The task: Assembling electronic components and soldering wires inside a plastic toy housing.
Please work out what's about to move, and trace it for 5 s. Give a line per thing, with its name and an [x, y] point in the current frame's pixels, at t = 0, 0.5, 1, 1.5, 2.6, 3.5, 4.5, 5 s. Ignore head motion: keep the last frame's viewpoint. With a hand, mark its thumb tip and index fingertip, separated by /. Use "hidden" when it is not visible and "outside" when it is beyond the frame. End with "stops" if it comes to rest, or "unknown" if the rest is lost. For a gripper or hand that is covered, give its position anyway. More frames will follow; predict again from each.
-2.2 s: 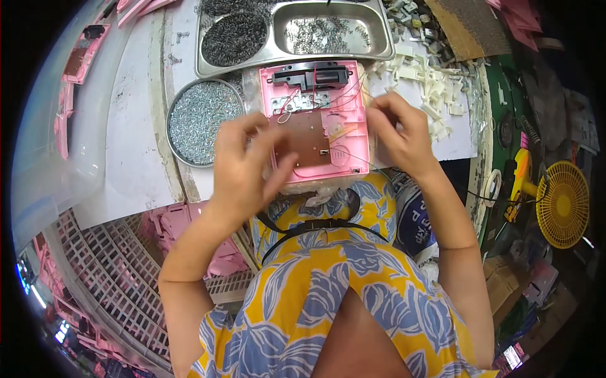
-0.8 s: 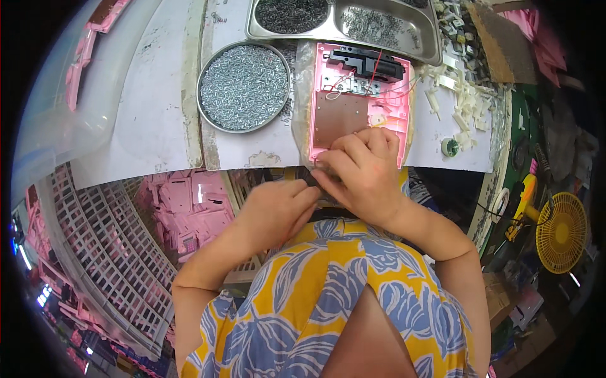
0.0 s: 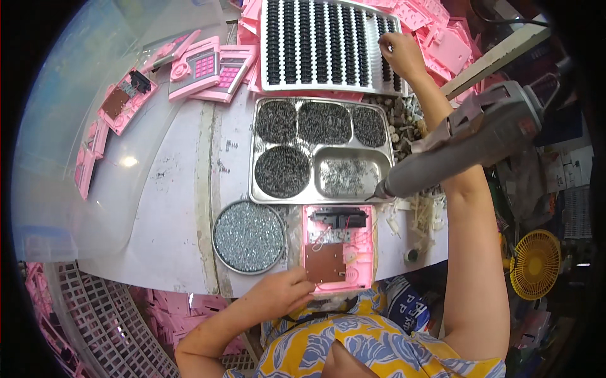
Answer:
small round black speaker: hidden hidden [363, 264] [346, 271] stops
white plastic latch: hidden hidden hidden hidden hidden [365, 251] [372, 270] [405, 256]
small metal coil spring: hidden hidden hidden hidden hidden [347, 243] [349, 266] [390, 258]
left hand: [306, 301]/[304, 291] [307, 305]/[306, 296] [302, 300]/[300, 293] [302, 298]/[300, 291] [346, 192]/[347, 182] [343, 249]/[349, 240] [341, 262]/[350, 269] [341, 256]/[336, 252]
right hand: [356, 43]/[357, 38] [380, 10]/[382, 4] [377, 257]/[376, 248] [349, 274]/[356, 270] [391, 221]/[390, 209] [359, 249]/[359, 247] [372, 277]/[370, 264] [409, 259]/[397, 245]

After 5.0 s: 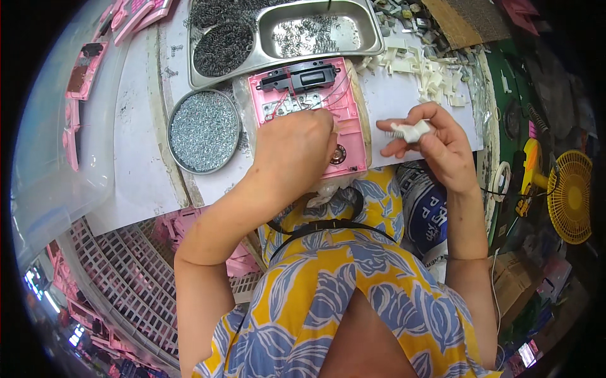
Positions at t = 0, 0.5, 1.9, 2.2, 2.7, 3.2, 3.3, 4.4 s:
white plastic latch: [413, 130] [349, 128] hidden hidden [340, 128] stops
small metal coil spring: [392, 134] [328, 130] hidden hidden hidden [321, 131] stops
small silver motor: hidden hidden [397, 62] [417, 128] [470, 124] [439, 126] [428, 131] [379, 159]
left hand: [329, 136]/[322, 130] [317, 162]/[320, 153] [367, 97]/[363, 83] [415, 120]/[414, 112] outside outside [459, 2]/outside [361, 178]/[356, 146]
right hand: [422, 139]/[404, 118] [364, 136]/[362, 118] [408, 71]/[414, 49] [428, 137]/[427, 117] [480, 144]/[460, 100] [439, 142]/[435, 116] [433, 142]/[427, 119] [377, 181]/[365, 137]

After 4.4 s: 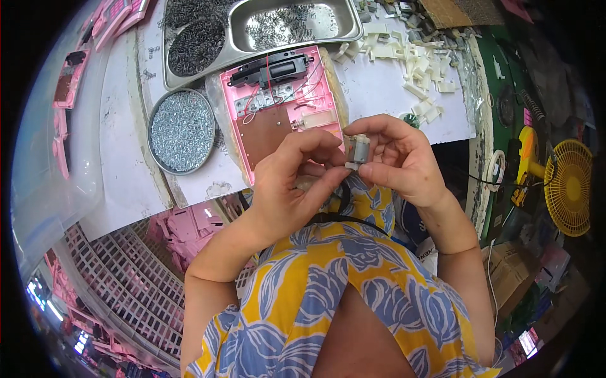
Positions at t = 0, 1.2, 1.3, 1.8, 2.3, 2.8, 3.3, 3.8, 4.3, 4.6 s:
small silver motor: [360, 150] [376, 141] [382, 135] [320, 95] [311, 92] hidden hidden hidden hidden hidden
thin red wire: [268, 72] [268, 72] [268, 72] [240, 95] [262, 85] [304, 80] [269, 87] [266, 80] hidden hidden
left hand: [341, 172]/[333, 138] [286, 120]/[272, 101] [285, 108]/[274, 93] [252, 103]/[247, 100] [266, 94]/[264, 90] [282, 114]/[281, 88] [270, 108]/[267, 99] [271, 102]/[263, 97] [270, 108]/[264, 100] [278, 113]/[274, 102]
right hand: [357, 174]/[344, 128] [376, 154]/[379, 139] [381, 148]/[388, 132] [331, 101]/[329, 82] [316, 98]/[318, 87] [302, 104]/[302, 91] [302, 105]/[302, 93] [293, 104]/[294, 93] [294, 102]/[292, 86] [306, 99]/[309, 88]

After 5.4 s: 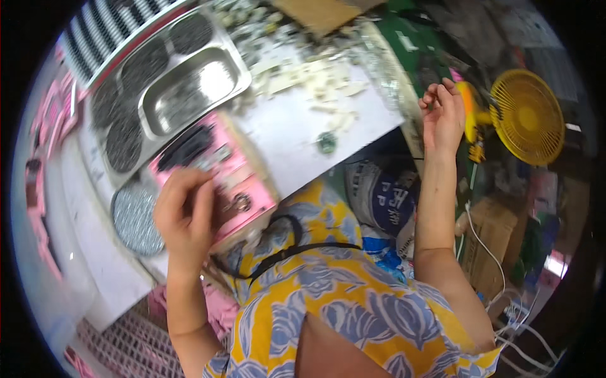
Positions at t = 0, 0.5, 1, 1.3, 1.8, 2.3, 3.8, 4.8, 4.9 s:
black soldering iron: hidden hidden [327, 161] [314, 163] [313, 169] [316, 157] [308, 169] [306, 160] [306, 160]
left hand: [205, 184]/[205, 180] [217, 171]/[209, 169] [223, 163]/[217, 160] [223, 164]/[217, 161] [224, 165]/[217, 161] [224, 163]/[217, 160] [225, 158]/[217, 157] stops
right hand: [435, 88]/[438, 82] [506, 118]/[499, 121] [314, 167]/[320, 144] [298, 170]/[305, 146] [298, 177]/[302, 155] [301, 168]/[308, 140] [293, 177]/[297, 156] [291, 169]/[296, 147] [290, 169]/[295, 147]

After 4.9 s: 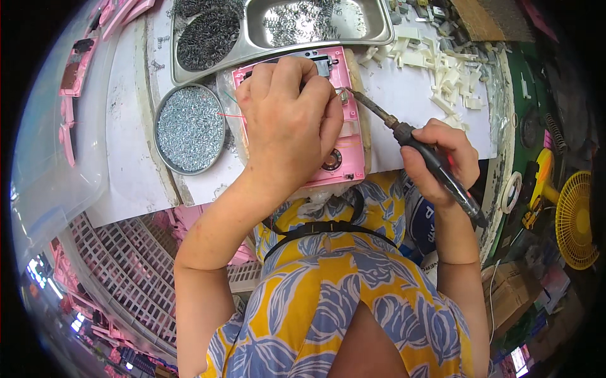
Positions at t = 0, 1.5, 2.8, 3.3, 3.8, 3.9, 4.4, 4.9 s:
black soldering iron: [420, 150] [435, 146] [343, 56] [412, 98] [393, 133] [393, 132] [387, 129] [396, 129]
thin red wire: [232, 115] [232, 115] hidden [296, 86] stops
left hand: [332, 101]/[325, 97] [331, 100]/[326, 95] [305, 103]/[301, 96] [293, 97]/[287, 97] [291, 96]/[281, 97] stops
right hand: [398, 149]/[417, 132] [415, 145]/[440, 131] [309, 93]/[312, 17] [377, 105]/[395, 60] [373, 133]/[377, 111] [371, 133]/[376, 110] [366, 131]/[369, 107] [374, 128]/[377, 108]

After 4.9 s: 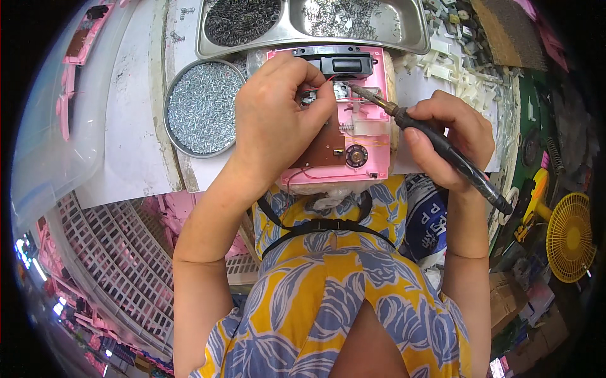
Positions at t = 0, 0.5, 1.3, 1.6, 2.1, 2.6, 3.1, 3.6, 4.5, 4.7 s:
black soldering iron: [428, 135] [425, 133] [452, 148] [456, 144] [461, 143] [470, 143] [481, 150] [478, 157] [440, 190] [440, 189]
thin red wire: [333, 78] [334, 78] [328, 75] [328, 76] [328, 75] [324, 78] [320, 80] [315, 83] stops
left hand: [324, 87]/[314, 88] [323, 83]/[315, 83] [325, 81]/[316, 83] [322, 81]/[313, 83] [319, 82]/[311, 82] [338, 100]/[338, 88] [364, 140]/[376, 127] [352, 145]/[353, 133] [349, 143]/[357, 136] [350, 142]/[358, 135]
right hand: [407, 131]/[413, 113] [400, 124]/[406, 106] [438, 151]/[451, 128] [443, 147]/[457, 124] [448, 142]/[461, 119] [457, 142]/[472, 123] [469, 151]/[485, 132] [470, 162]/[486, 141] [422, 191]/[430, 174] [421, 190]/[429, 173]

